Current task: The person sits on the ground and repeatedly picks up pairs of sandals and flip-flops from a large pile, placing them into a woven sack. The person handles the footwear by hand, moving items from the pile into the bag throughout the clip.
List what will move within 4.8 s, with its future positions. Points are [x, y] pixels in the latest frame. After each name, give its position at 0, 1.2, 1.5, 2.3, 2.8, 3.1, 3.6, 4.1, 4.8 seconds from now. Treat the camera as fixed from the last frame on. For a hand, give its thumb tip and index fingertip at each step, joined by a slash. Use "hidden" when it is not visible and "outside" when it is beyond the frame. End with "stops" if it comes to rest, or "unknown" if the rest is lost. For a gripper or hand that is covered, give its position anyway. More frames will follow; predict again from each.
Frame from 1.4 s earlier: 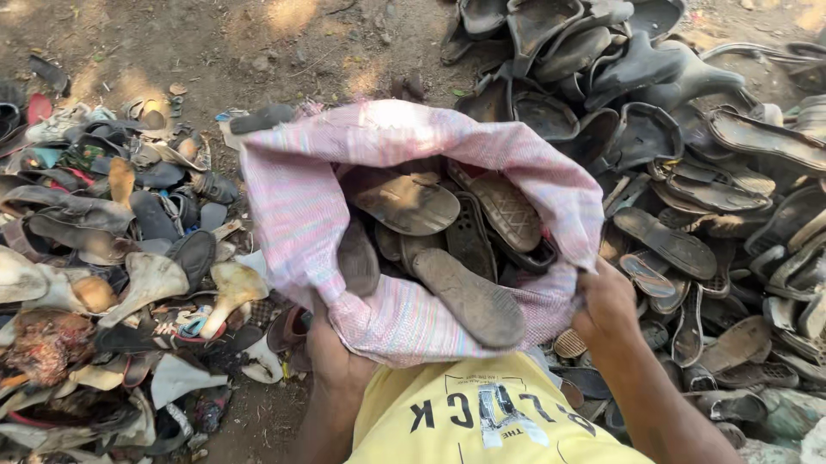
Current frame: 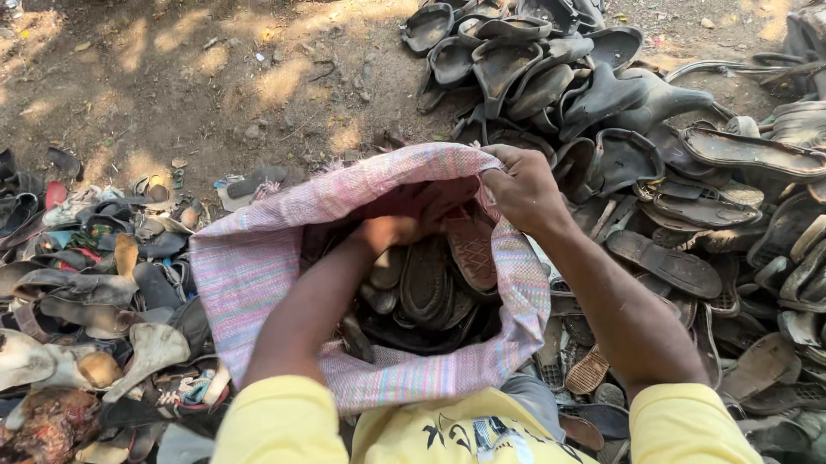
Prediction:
pink striped woven sack: [374, 273] [391, 240] [418, 224] [399, 272] [392, 239] [397, 236] [379, 237] [356, 233] [328, 263]
left hand: [439, 233]/[433, 195] [345, 84]/[340, 91] [371, 85]/[352, 81] [372, 87]/[372, 107] [344, 52]/[339, 63] [359, 135]/[294, 68] [231, 143]/[228, 140] [227, 157]/[225, 152] [386, 403]/[385, 349]
right hand: [481, 164]/[470, 154] [425, 319]/[396, 261] [460, 236]/[440, 209] [396, 189]/[401, 179] [380, 212]/[385, 178] [412, 187]/[402, 185] [320, 207]/[298, 198] [307, 216]/[297, 211] [451, 331]/[429, 303]

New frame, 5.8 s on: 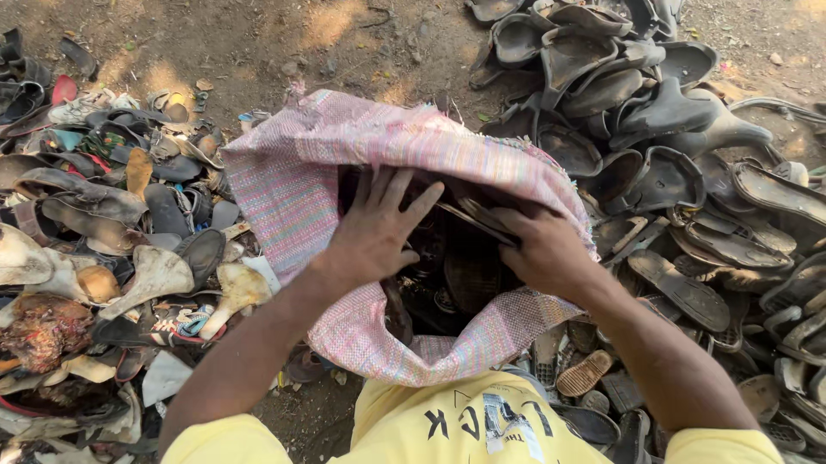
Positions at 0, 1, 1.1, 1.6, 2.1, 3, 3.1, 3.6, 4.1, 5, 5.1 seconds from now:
pink striped woven sack: [413, 235] [428, 240] [431, 240] [444, 233] [427, 235] [456, 235] [456, 236] [435, 206] [453, 233] [391, 201] [391, 201]
long worn brown sole: hidden [506, 304] [506, 304] [506, 304] [506, 304] [440, 225] [434, 231] [424, 227] stops
dark perforated shoe sole: hidden [456, 239] [475, 235] hidden hidden hidden hidden [507, 220] stops
left hand: [418, 260]/[437, 189] [455, 234]/[422, 232] [486, 211]/[456, 226] [572, 179]/[562, 174] [556, 219]/[550, 203] [470, 229]/[471, 205] [457, 223]/[462, 175] [424, 111]/[436, 60] [401, 94]/[405, 65] [533, 455]/[535, 447] [560, 438]/[561, 436]
right hand: [505, 253]/[493, 213] [607, 177]/[590, 169] [614, 192]/[597, 179] [625, 204]/[617, 183] [607, 241]/[602, 212] [675, 204]/[660, 179] [664, 198]/[655, 172] [565, 195]/[582, 143] [616, 215]/[637, 195] [621, 365]/[635, 360] [637, 363]/[643, 366]

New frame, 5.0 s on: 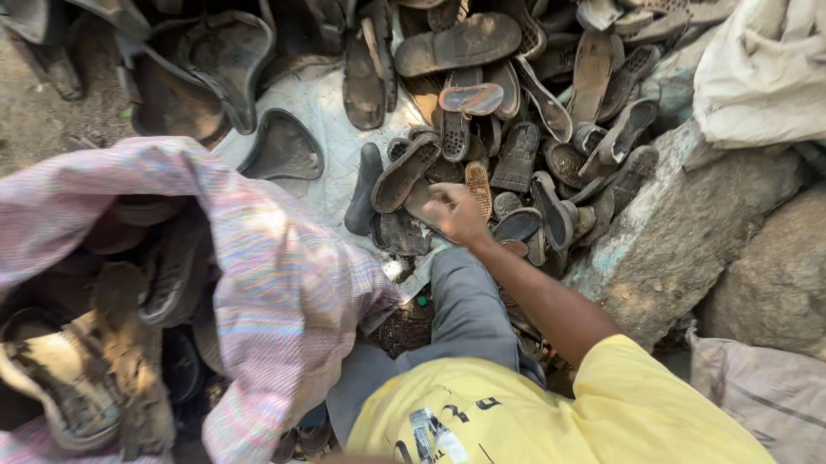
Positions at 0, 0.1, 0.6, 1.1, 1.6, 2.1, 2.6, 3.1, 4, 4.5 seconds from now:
dark rubber scrap: [403, 233] [403, 233] [400, 220] [416, 205] [236, 10] [166, 50] hidden hidden hidden hidden
dark grey bicycle seat cover: [364, 189] [364, 189] [364, 189] [364, 189] [337, 166] [359, 140] hidden hidden hidden hidden
stack of flat dark soles: hidden hidden hidden hidden hidden [338, 191] [352, 188] [404, 189] [446, 197] [480, 194]
stack of thick brown soles: [405, 171] [405, 171] [405, 171] [405, 171] [405, 171] [405, 171] [385, 166] [387, 142] [531, 114] [544, 227]
small orange-edged sole: [471, 98] [471, 98] [465, 106] [415, 140] [415, 140] [415, 140] [415, 140] [415, 140] [415, 140] hidden
left hand: [408, 390]/[415, 370] [428, 334]/[434, 324] [390, 216]/[368, 217] [400, 215]/[401, 218] [347, 204]/[323, 199] [391, 192]/[359, 187] [368, 204]/[344, 203] [412, 201]/[404, 204] [443, 195]/[442, 194] [489, 203]/[469, 196]
right hand: [426, 209]/[432, 190] [455, 173]/[464, 167] [457, 136]/[463, 138] [422, 208]/[427, 196] [323, 88]/[326, 83] [356, 148]/[371, 137] [373, 141]/[358, 132] [395, 147]/[394, 126] [514, 138]/[520, 125] [536, 228]/[561, 214]

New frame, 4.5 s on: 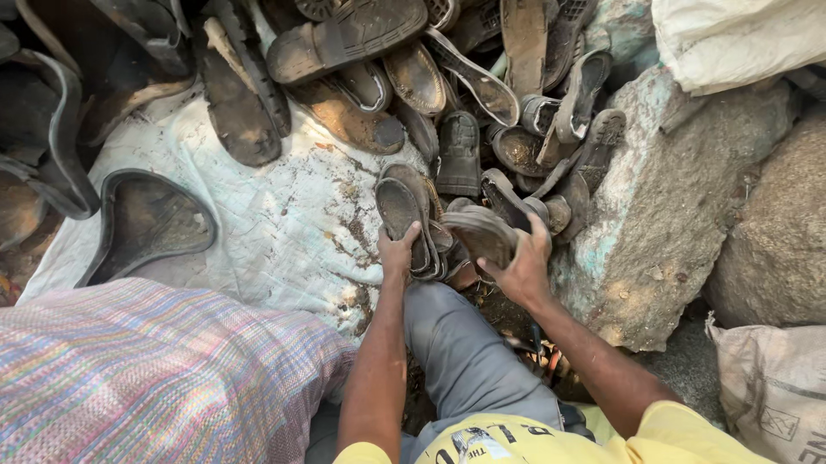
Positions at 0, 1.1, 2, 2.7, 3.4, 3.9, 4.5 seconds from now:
pink striped woven sack: [161, 374] [161, 374] [161, 374] [161, 374] [71, 357] [27, 369] outside
stack of flat dark soles: [405, 219] [416, 235] hidden outside outside stops
stack of thick brown soles: [488, 236] [491, 251] hidden outside outside outside hidden
left hand: [419, 226]/[395, 219] [430, 247]/[425, 229] unknown
right hand: [475, 261]/[502, 233] [504, 272]/[530, 251] unknown

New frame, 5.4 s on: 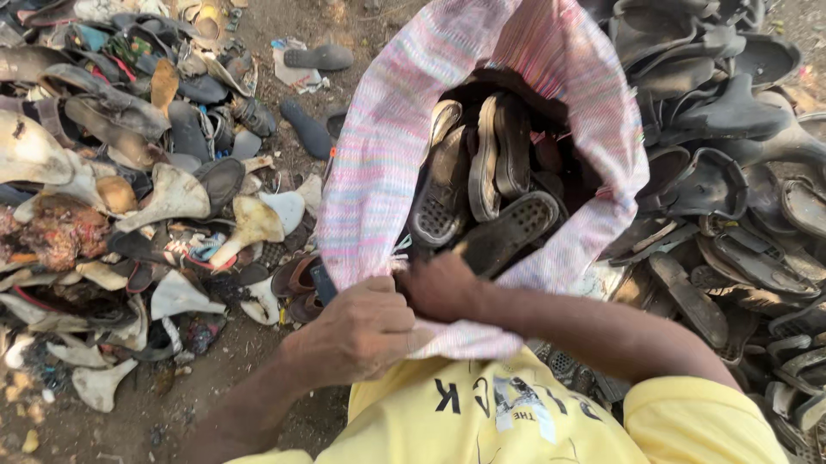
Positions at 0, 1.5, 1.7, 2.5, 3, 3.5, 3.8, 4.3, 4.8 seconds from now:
pink striped woven sack: [478, 180] [445, 185] [475, 177] [506, 181] [488, 189] [601, 213] [347, 169] stops
left hand: [409, 347]/[426, 340] [338, 210]/[344, 201] [366, 229]/[367, 230] [320, 197]/[328, 179] [318, 210]/[326, 197] [461, 248]/[467, 234] [557, 353]/[562, 347] [586, 406]/[581, 399] [557, 359]/[554, 350]
right hand: [408, 308]/[409, 282] [424, 252]/[430, 207] [385, 267]/[396, 217] [433, 162]/[448, 149] [385, 198]/[385, 187] [393, 265]/[378, 236] [541, 390]/[545, 345] [629, 389]/[642, 400] [687, 417]/[688, 429]

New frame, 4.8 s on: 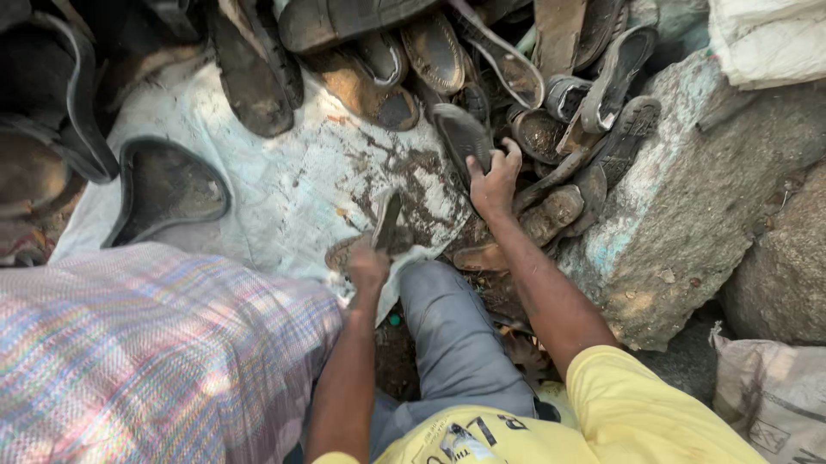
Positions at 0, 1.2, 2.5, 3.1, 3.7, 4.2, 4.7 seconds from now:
bunch of small perforated soles: [374, 235] [380, 250] [360, 239] [356, 267] [330, 282] outside outside
bunch of dark treaded soles: hidden [542, 163] [465, 176] [466, 267] [459, 251] outside outside
left hand: [378, 257]/[370, 249] [403, 262]/[392, 240] [360, 238]/[367, 240] [352, 275]/[349, 259] [320, 298]/[325, 281] outside outside
right hand: [462, 156]/[477, 154] [497, 236]/[519, 215] [466, 201]/[491, 171] [480, 286]/[480, 250] [463, 270]/[477, 241] [481, 363]/[465, 388] outside

